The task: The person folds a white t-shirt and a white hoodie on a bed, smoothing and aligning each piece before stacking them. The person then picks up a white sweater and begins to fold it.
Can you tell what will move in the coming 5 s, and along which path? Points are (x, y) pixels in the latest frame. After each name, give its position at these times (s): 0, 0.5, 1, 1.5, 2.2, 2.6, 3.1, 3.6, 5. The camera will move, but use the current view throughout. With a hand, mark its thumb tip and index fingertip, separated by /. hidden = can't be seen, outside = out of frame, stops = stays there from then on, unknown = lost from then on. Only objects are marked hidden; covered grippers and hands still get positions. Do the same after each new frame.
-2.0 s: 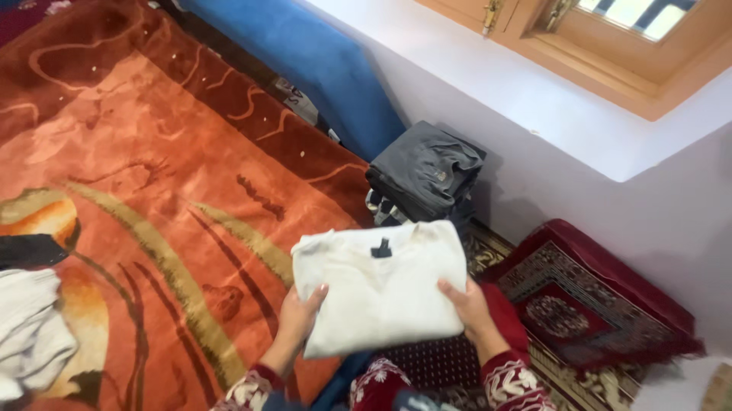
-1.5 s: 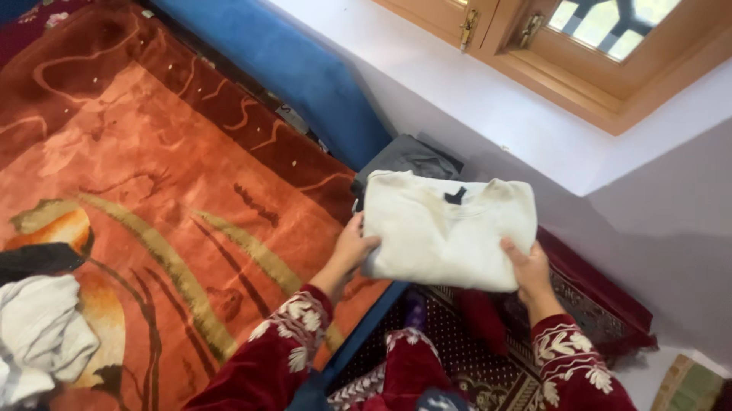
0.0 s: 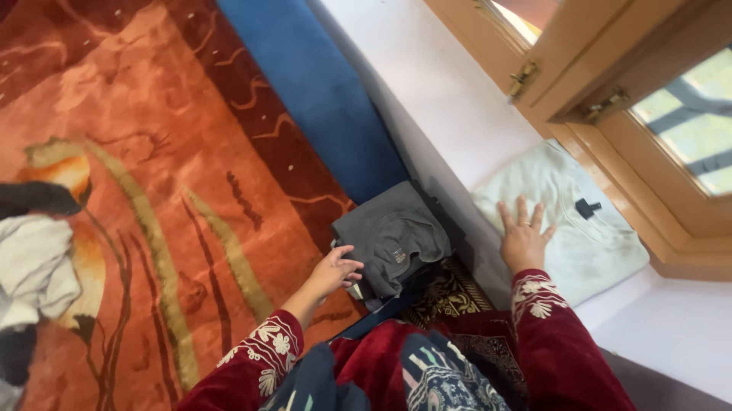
folded white t-shirt: (560, 223) (553, 239) hidden hidden hidden hidden hidden hidden hidden
left hand: (356, 264)/(353, 247) (284, 319)/(278, 301) outside outside outside outside outside outside outside
right hand: (513, 237)/(504, 201) (362, 298)/(352, 266) (191, 407)/(166, 388) outside (33, 408)/(37, 386) outside/(43, 402) outside/(25, 407) outside outside

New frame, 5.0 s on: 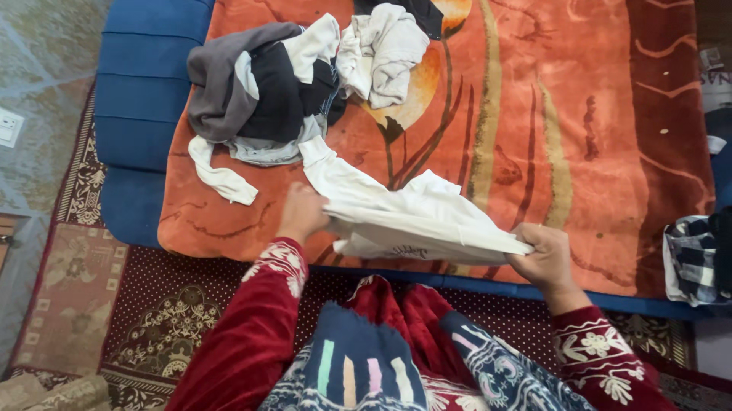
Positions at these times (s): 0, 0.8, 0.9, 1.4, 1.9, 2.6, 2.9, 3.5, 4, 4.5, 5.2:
white hoodie: (412, 223) (410, 208) (428, 194) (508, 30) (435, 113) (437, 108) (455, 116) (456, 111) (447, 121) (438, 123) (440, 196)
left hand: (325, 213)/(325, 209) (293, 174)/(291, 178) (312, 152)/(320, 159) outside (313, 195)/(303, 183) (354, 209)/(351, 203) (377, 207)/(373, 203) (418, 215)/(397, 203) (405, 210)/(395, 210) (383, 210)/(391, 206) (333, 231)/(349, 221)
right hand: (508, 243)/(516, 245) (552, 223)/(554, 220) (571, 180)/(565, 180) outside (451, 252)/(446, 239) (490, 239)/(493, 228) (497, 222)/(513, 205) (486, 227)/(490, 227) (468, 223)/(469, 229) (440, 205)/(439, 196) (549, 222)/(539, 205)

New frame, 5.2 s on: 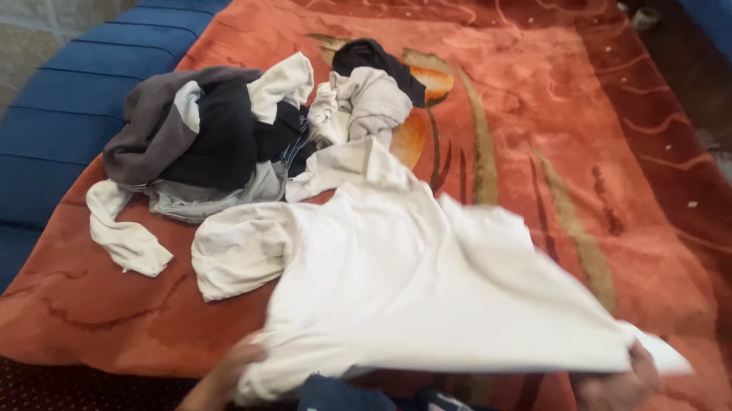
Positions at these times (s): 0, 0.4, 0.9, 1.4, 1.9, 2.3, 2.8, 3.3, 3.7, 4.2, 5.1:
white hoodie: (429, 291) (447, 111) (451, 189) (431, 255) (431, 268) (421, 276) (424, 272) (415, 279) (410, 269) stops
left hand: (271, 348)/(299, 329) (257, 34)/(267, 26) (294, 219)/(289, 194) (299, 315)/(306, 295) (280, 348)/(262, 366) (293, 235)/(282, 242) (264, 273)/(265, 280) (286, 329)/(282, 328) (181, 397)/(178, 401) (268, 286)/(265, 289) (180, 230)/(174, 222)
right hand: (606, 322)/(582, 297) (642, 76)/(611, 68) (621, 243)/(602, 228) (585, 324)/(580, 313) (575, 358)/(570, 357) (552, 292)/(567, 308) (567, 336)/(570, 321) (538, 316)/(548, 307) (440, 322)/(443, 302) (446, 324)/(449, 304) (451, 322)/(451, 305)

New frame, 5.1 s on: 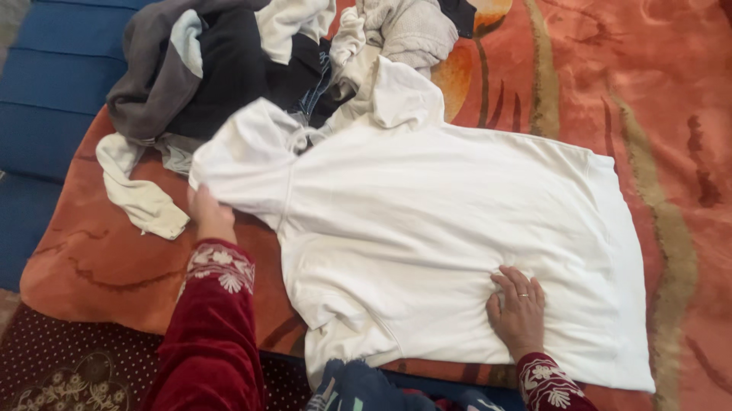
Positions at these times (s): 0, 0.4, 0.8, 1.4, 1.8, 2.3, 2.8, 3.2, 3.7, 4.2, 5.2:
white hoodie: (446, 234) (440, 233) (446, 237) (438, 237) (442, 241) (445, 255) (444, 272) (441, 240) (446, 244) (426, 239) (431, 236)
left hand: (201, 176)/(194, 167) (231, 156)/(236, 169) (169, 166)/(135, 168) (301, 269)/(284, 274) (285, 272)/(280, 281) (267, 315)/(279, 311) (257, 323)/(273, 317) (287, 229)/(291, 228) (313, 250)/(300, 237) (308, 306)/(318, 304) (269, 277)/(261, 282)
right hand: (493, 295)/(495, 277) (492, 292)/(495, 274) (494, 294)/(496, 275) (572, 298)/(593, 287) (609, 343)/(624, 368) (691, 365)/(675, 351) (686, 384)/(676, 374) (646, 294)/(625, 280) (653, 298)/(662, 287) (557, 313)/(556, 300) (626, 293)/(638, 303)

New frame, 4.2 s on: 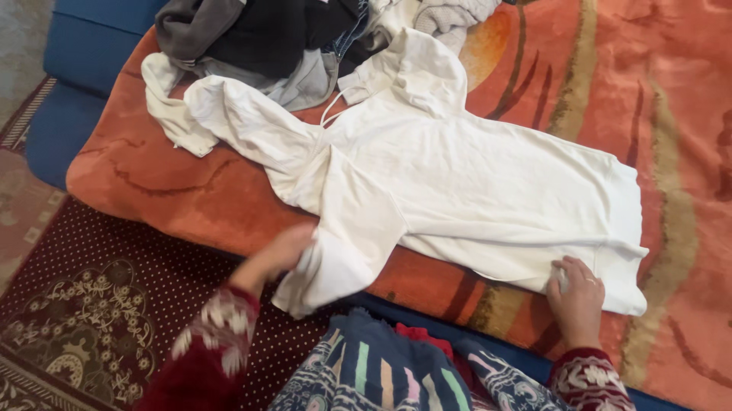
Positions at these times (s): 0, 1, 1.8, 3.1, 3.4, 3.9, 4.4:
left hand: (319, 235)/(328, 236) (287, 207)/(279, 210) (298, 211)/(291, 212) (305, 201)/(304, 185) (331, 199)/(335, 193) (326, 205)/(328, 196) (333, 215)/(335, 199)
right hand: (555, 276)/(557, 264) (629, 271)/(640, 284) (572, 215)/(580, 204) (600, 273)/(601, 260) (619, 259)/(624, 248) (601, 282)/(607, 263) (616, 295)/(620, 283)

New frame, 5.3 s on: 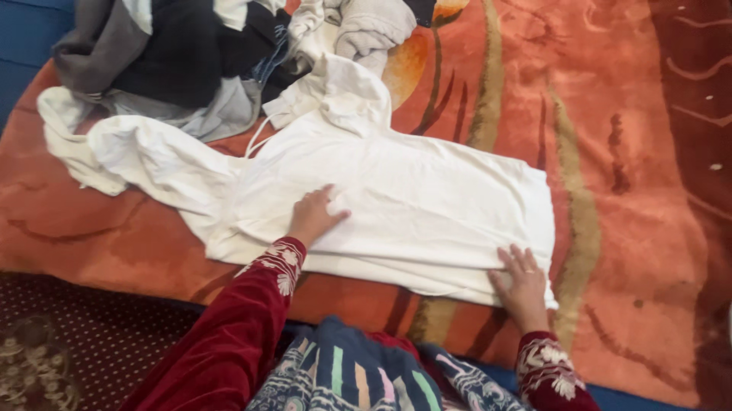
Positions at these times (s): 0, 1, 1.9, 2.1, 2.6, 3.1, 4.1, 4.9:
white hoodie: (377, 205) (385, 209) (378, 211) (366, 209) (379, 214) (373, 221) stops
left hand: (348, 214)/(336, 186) (348, 257)/(358, 236) (238, 251)/(225, 242) (228, 243)/(221, 238) (224, 237)/(231, 236) (259, 272)/(257, 237) (304, 266)/(307, 261) (354, 270)/(364, 249)
right hand: (498, 267)/(506, 248) (556, 282)/(568, 285) (538, 302)/(542, 303) (542, 294)/(539, 296) (567, 302)/(555, 296) (549, 303)/(553, 300) (507, 325)/(507, 307) (506, 300)/(507, 280)

